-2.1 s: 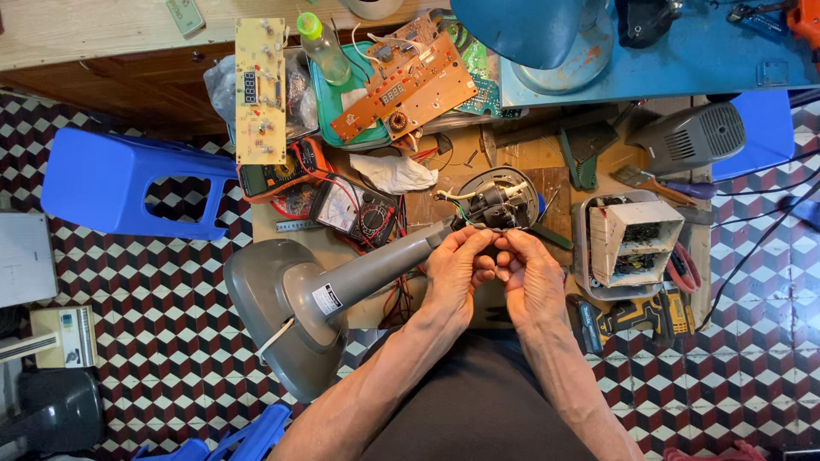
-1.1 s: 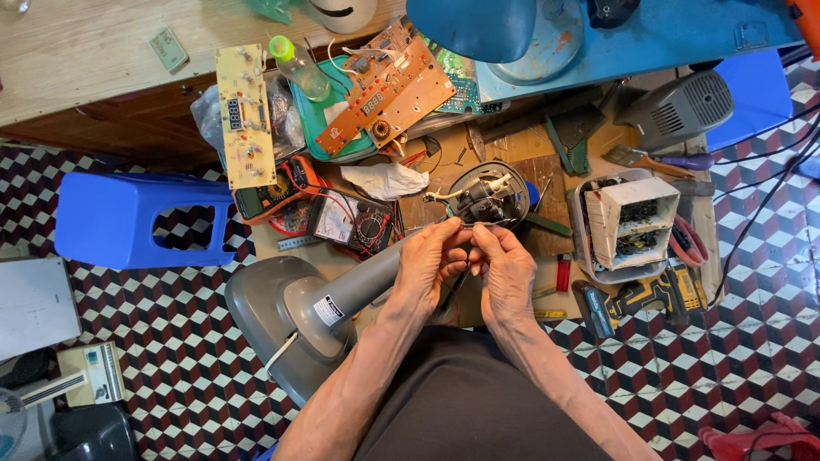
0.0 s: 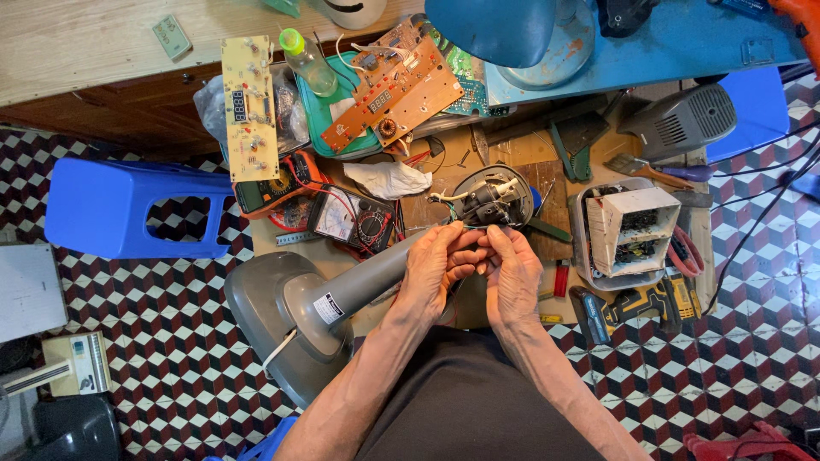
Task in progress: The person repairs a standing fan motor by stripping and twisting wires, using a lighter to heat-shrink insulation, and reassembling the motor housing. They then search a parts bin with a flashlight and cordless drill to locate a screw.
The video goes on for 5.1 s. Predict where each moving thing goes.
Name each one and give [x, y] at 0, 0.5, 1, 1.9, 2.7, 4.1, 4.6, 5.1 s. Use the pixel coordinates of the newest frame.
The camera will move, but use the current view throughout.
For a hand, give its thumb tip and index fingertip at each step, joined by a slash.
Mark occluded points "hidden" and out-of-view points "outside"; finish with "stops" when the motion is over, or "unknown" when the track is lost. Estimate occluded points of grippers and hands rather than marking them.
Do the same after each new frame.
thin motor wires with black sleeve: [475, 228] [472, 229] [456, 208] [481, 228] [476, 210] [484, 208] [477, 206] [472, 213]
left hand: [453, 223]/[460, 229] [446, 223]/[456, 230] [474, 220]/[465, 201] [474, 209]/[471, 203] [470, 210]/[473, 189] [484, 197]/[486, 185] [463, 209]/[464, 184] [444, 229]/[444, 219]
right hand: [498, 232]/[496, 232] [490, 232]/[487, 234] [550, 247]/[538, 242] [549, 213]/[541, 208] [498, 202]/[496, 196] [508, 195]/[507, 190] [492, 203]/[492, 196] [490, 241]/[493, 221]

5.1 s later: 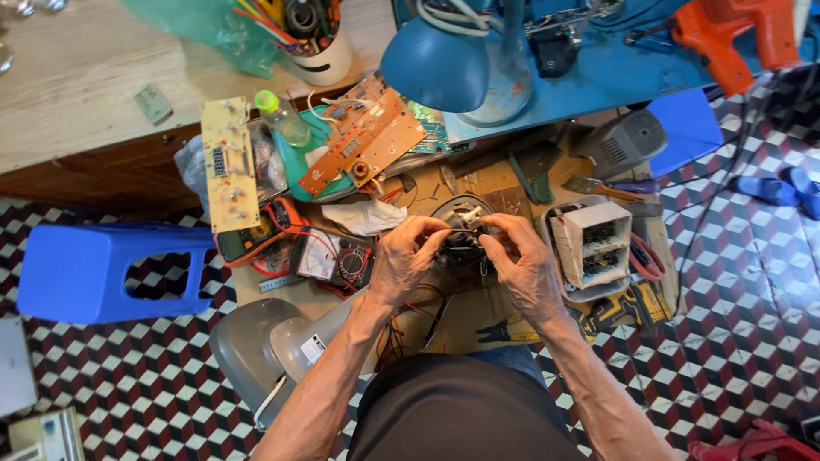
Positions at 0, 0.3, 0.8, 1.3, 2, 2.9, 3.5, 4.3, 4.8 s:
red lighter: hidden [541, 308] [541, 308] [575, 298] [541, 331] [480, 287] [468, 271] stops
thin motor wires with black sleeve: [463, 230] [461, 251] [461, 251] [461, 251] [461, 251] [468, 234] [461, 247] stops
left hand: [444, 234]/[443, 226] [405, 261]/[405, 244] [397, 342]/[404, 341] [525, 460]/[511, 438] [460, 439]/[457, 414] [432, 255]/[433, 239] [428, 251]/[428, 244] stops
right hand: [485, 239]/[485, 222] [534, 334]/[527, 335] [571, 405]/[585, 380] [584, 336]/[590, 318] [560, 371]/[546, 342] [483, 264]/[461, 283] [469, 258]/[456, 255] stops

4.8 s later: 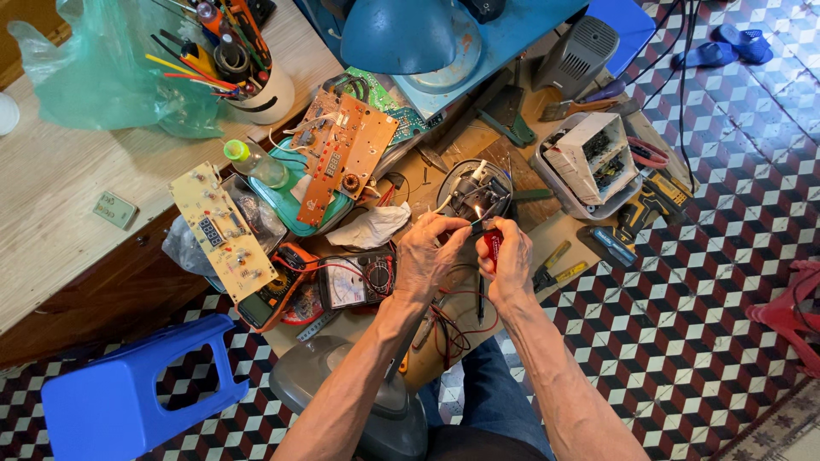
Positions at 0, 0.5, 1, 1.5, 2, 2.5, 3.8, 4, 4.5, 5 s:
red lighter: [493, 242] [507, 235] [515, 231] [516, 233] [518, 228] [529, 231] [543, 250] [528, 250] [516, 235] [515, 231]
left hand: [465, 231]/[463, 225] [468, 233]/[467, 227] [476, 238]/[473, 229] [491, 238]/[489, 229] [490, 240]/[488, 230] [495, 238]/[490, 227] [497, 244]/[492, 233] [494, 240]/[490, 231] stops
right hand: [504, 222]/[489, 224] [517, 212]/[504, 222] [526, 208]/[514, 220] [530, 212]/[516, 219] [531, 204]/[521, 218] [527, 227]/[522, 224] [525, 240]/[527, 238] [535, 221]/[516, 240] [529, 211]/[513, 234] [528, 207]/[517, 225]

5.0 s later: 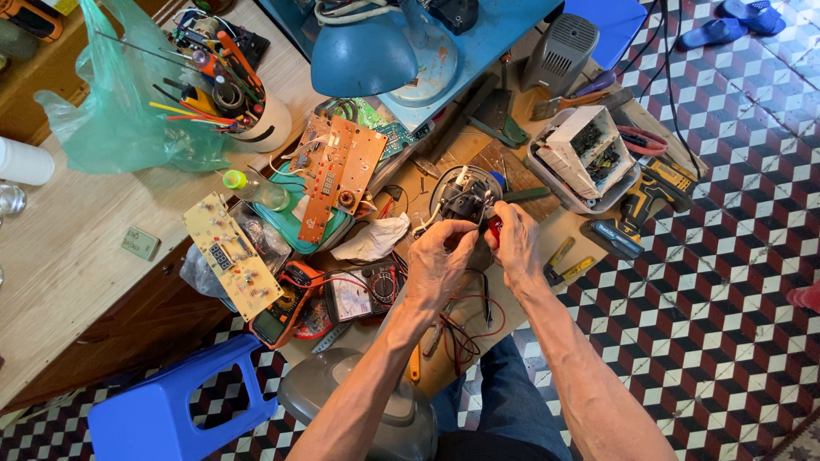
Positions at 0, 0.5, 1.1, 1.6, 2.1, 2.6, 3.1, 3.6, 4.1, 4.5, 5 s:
red lighter: [495, 228] [491, 227] [506, 218] [491, 209] [485, 194] [481, 195] [478, 191] [482, 191] [487, 194] [479, 188] [464, 191]
thin motor wires with black sleeve: [480, 222] [476, 222] [423, 200] [446, 202] [456, 188] [455, 189] [449, 185] [455, 184] [456, 189] [444, 194] [440, 203]
left hand: [472, 235]/[470, 228] [467, 235]/[465, 227] [430, 209]/[420, 198] [438, 204]/[436, 201] [442, 194]/[443, 194] [441, 191]/[442, 192] [439, 186]/[440, 187] [442, 191]/[443, 189] [443, 206]/[443, 197] [440, 205]/[430, 198] [432, 209]/[421, 211]
right hand: [503, 203]/[494, 221] [500, 205]/[489, 224] [512, 199]/[502, 195] [493, 180]/[478, 193] [482, 173]/[487, 194] [480, 182]/[482, 179] [484, 173]/[489, 182] [483, 161]/[489, 181] [491, 161]/[494, 185] [474, 165]/[483, 178] [460, 165]/[469, 182]

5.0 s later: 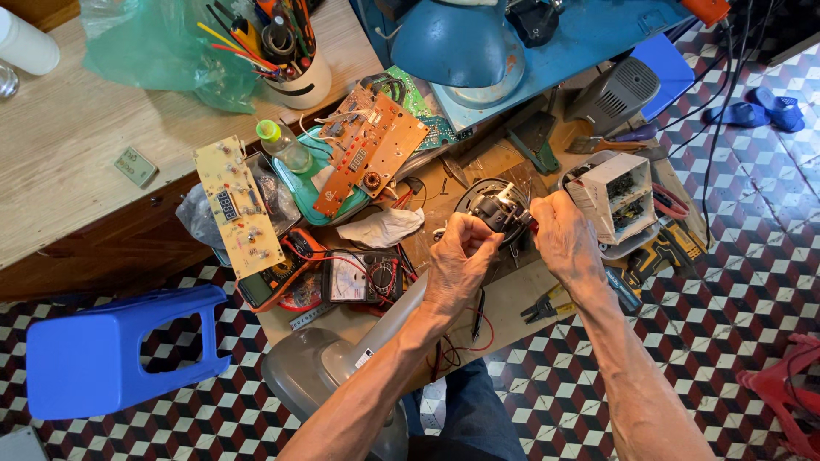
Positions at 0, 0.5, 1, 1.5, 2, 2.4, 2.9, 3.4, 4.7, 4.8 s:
red lighter: [533, 225] [534, 231] [524, 238] [519, 255] [508, 250] [508, 248] [507, 247] [506, 248] [559, 239] [574, 252]
thin motor wires with black sleeve: [507, 232] [508, 236] [502, 237] [490, 245] [491, 249] [491, 248] [492, 247] stops
left hand: [498, 236]/[484, 234] [498, 240]/[488, 238] [491, 244]/[482, 243] [491, 241]/[481, 238] [496, 252]/[486, 250] [495, 251]/[488, 248] [492, 252]/[484, 251] [491, 253]/[484, 251] [496, 256]/[488, 248] [496, 252]/[485, 240]
right hand: [540, 200]/[538, 217] [540, 203]/[538, 224] [533, 211]/[532, 235] [554, 229]/[538, 244] [536, 236]/[522, 242] [533, 235]/[525, 241] [521, 246]/[522, 231] [532, 235]/[521, 243] [606, 218]/[586, 229] [611, 242]/[596, 244]

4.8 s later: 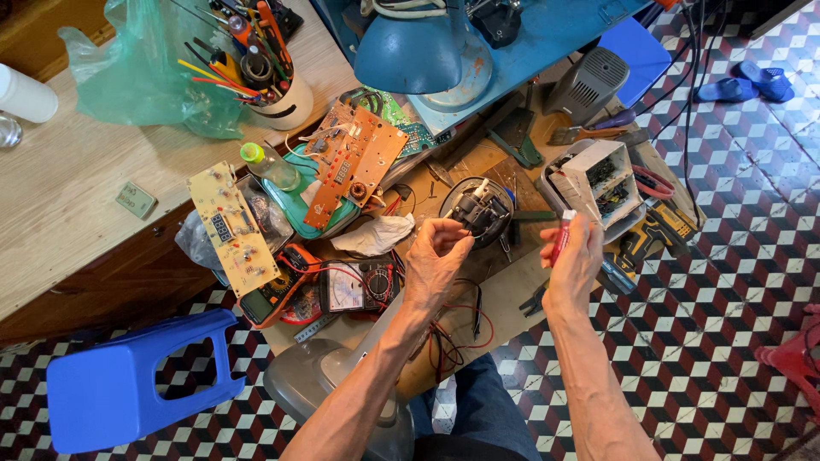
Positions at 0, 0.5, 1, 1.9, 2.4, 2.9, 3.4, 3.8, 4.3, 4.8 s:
red lighter: [561, 238] [537, 257] [534, 246] [523, 231] stops
thin motor wires with black sleeve: [478, 236] [462, 214] [470, 211] [467, 220] stops
left hand: [467, 239]/[457, 229] [463, 223]/[462, 216] [475, 222]/[476, 215] [344, 379]/[320, 336] [263, 420]/[250, 392] [441, 226]/[442, 218] [453, 212]/[452, 200] [450, 214]/[449, 198] [438, 212]/[441, 199] [440, 218]/[445, 210]
right hand: [576, 220]/[565, 224] [545, 261]/[543, 248] [546, 268]/[560, 252] [399, 298]/[410, 295] [391, 323]/[395, 318] [583, 259]/[570, 258] [571, 221]/[557, 220] [556, 233]/[546, 234] [530, 275]/[525, 274] [522, 254]/[514, 257]

